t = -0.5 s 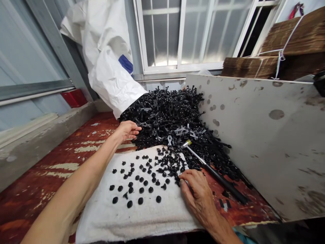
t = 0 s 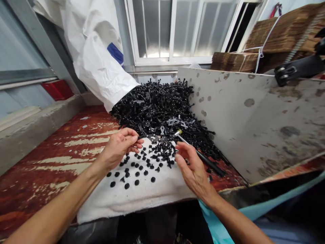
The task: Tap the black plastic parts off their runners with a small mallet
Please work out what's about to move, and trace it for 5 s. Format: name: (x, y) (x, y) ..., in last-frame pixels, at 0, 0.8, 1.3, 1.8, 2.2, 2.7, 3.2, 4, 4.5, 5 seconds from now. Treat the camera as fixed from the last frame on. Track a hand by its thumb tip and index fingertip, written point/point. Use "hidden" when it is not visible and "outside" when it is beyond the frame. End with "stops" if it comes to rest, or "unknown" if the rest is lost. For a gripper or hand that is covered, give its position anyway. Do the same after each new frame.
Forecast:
small mallet with yellow and black head: (199, 154) (199, 154) (199, 154) (197, 151) (203, 163) (192, 203) (188, 208) (181, 215) (158, 193) (153, 194)
black plastic four-armed frame: (145, 138) (142, 230) (126, 228) (112, 210) (113, 209) (112, 211) stops
left hand: (144, 136)/(137, 136) (143, 223)/(145, 225) (136, 215)/(127, 233) (124, 195)/(116, 208) (127, 192)/(118, 205) (126, 191)/(118, 204) (125, 191)/(118, 205) (128, 192)/(118, 201) (127, 191)/(116, 200) unknown
right hand: (176, 155)/(175, 147) (139, 209)/(148, 208) (172, 172)/(166, 171) (191, 148)/(191, 148) (192, 155)/(194, 156) (179, 190)/(182, 189) (175, 194)/(177, 197) (171, 206)/(167, 199) (159, 194)/(138, 180) (160, 198)/(134, 183)

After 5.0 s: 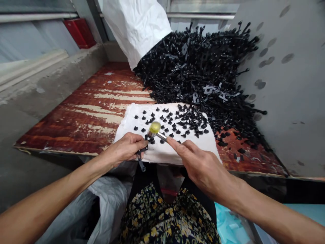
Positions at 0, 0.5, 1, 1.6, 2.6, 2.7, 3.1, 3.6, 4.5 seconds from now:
small mallet with yellow and black head: (185, 151) (186, 155) (185, 164) (188, 165) (185, 166) (185, 166) (175, 150) (165, 144) (167, 143)
black plastic four-armed frame: (141, 153) (140, 154) (126, 155) (128, 147) (128, 146) (127, 147) stops
right hand: (189, 157)/(166, 137) (188, 157)/(167, 139) (183, 159)/(168, 142) (184, 160)/(171, 145) (182, 163)/(170, 147) (182, 163)/(170, 145) (176, 149)/(159, 135) (168, 144)/(150, 130) (170, 146)/(150, 129)

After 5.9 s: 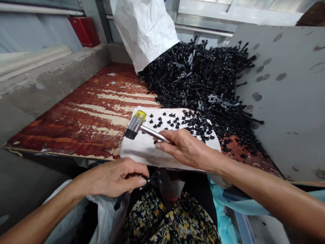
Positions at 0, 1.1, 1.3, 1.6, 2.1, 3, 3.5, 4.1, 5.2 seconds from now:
small mallet with yellow and black head: (173, 144) (201, 180) (202, 180) (202, 180) (201, 180) (201, 160) (194, 150) (189, 166) (213, 181)
black plastic four-armed frame: (142, 184) (155, 158) (155, 158) (155, 158) (155, 158) (153, 158) (152, 158) (163, 184) (166, 156)
left hand: (146, 181)/(144, 186) (159, 147)/(150, 155) (160, 146)/(151, 155) (162, 146)/(151, 155) (161, 146)/(150, 155) (162, 146)/(149, 152) (159, 147)/(147, 153) (172, 167)/(159, 175) (180, 148)/(170, 155)
right hand: (158, 146)/(159, 150) (188, 166)/(182, 170) (189, 167)/(184, 172) (190, 167)/(185, 174) (190, 169)/(185, 175) (192, 156)/(178, 136) (189, 151)/(172, 133) (175, 159)/(176, 160) (207, 167)/(199, 172)

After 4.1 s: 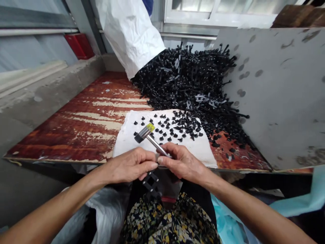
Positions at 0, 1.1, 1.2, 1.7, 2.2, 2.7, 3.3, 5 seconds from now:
small mallet with yellow and black head: (173, 161) (198, 174) (198, 175) (198, 176) (198, 157) (196, 153) (212, 155) (231, 148)
black plastic four-armed frame: (151, 181) (151, 156) (151, 155) (150, 155) (149, 154) (149, 155) (148, 154) (82, 104)
left hand: (157, 164)/(147, 172) (166, 146)/(159, 153) (166, 145)/(159, 153) (168, 145)/(158, 153) (167, 147)/(155, 153) (167, 146)/(154, 153) (167, 148)/(154, 154) (158, 94)/(157, 90)
right hand: (159, 156)/(161, 157) (191, 162)/(187, 168) (192, 162)/(187, 168) (191, 164)/(187, 169) (194, 158)/(181, 139) (196, 157)/(177, 138) (205, 154)/(197, 129) (228, 141)/(219, 141)

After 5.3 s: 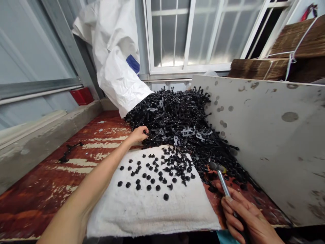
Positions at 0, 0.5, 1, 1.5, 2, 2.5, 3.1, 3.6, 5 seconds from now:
small mallet with yellow and black head: (233, 207) (240, 223) outside (196, 229) (210, 226) (209, 225) (210, 227) (222, 223) (189, 216)
black plastic four-armed frame: (149, 134) (145, 134) outside (160, 230) (159, 224) (159, 223) (157, 220) (156, 221) (160, 221)
left hand: (148, 136)/(148, 133) (152, 134)/(146, 136) outside (176, 226)/(164, 235) (173, 207)/(162, 217) (175, 208)/(162, 218) (169, 208)/(161, 221) (167, 203)/(161, 221) (162, 216)/(156, 204)
right hand: (223, 192)/(220, 189) (226, 203)/(223, 197) (183, 214)/(186, 218) (182, 213)/(180, 214) (199, 212)/(194, 209) (197, 211)/(194, 209) (204, 220)/(189, 193) (214, 222)/(201, 198) (175, 210)/(179, 210)

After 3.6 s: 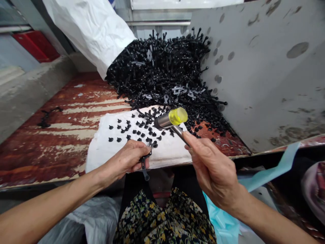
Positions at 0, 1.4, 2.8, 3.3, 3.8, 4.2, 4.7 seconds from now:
small mallet with yellow and black head: (198, 150) (172, 153) (165, 163) (162, 168) (178, 180) (175, 179) (176, 202)
black plastic four-armed frame: (144, 161) (146, 159) (140, 164) (142, 173) (150, 169) (151, 175) (137, 145)
left hand: (154, 149)/(148, 161) (147, 156)/(143, 150) (134, 161)/(146, 165) (143, 167)/(147, 169) (151, 160)/(150, 159) (153, 166)/(152, 169) (143, 139)/(138, 142)
right hand: (192, 153)/(182, 133) (160, 150)/(163, 150) (148, 157)/(155, 156) (142, 161)/(148, 161) (167, 162)/(166, 162) (159, 166)/(159, 167) (172, 189)/(161, 188)

